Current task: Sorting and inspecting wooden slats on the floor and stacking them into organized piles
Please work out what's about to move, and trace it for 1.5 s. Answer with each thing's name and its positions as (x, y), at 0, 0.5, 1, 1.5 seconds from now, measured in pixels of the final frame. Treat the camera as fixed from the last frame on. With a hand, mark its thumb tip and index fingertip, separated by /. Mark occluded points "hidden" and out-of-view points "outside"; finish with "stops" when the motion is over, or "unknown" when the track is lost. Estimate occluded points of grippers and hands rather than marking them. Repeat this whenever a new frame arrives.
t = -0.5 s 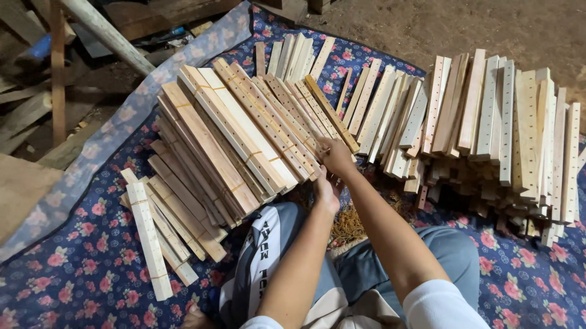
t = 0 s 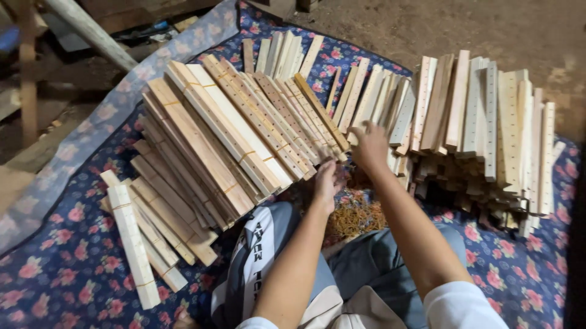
left hand: (332, 161)/(336, 161) (365, 193)/(363, 180) (367, 185)/(367, 172) (381, 172)/(371, 155)
right hand: (353, 143)/(348, 130) (407, 145)/(408, 135) (438, 107)/(436, 103) (372, 165)/(371, 154)

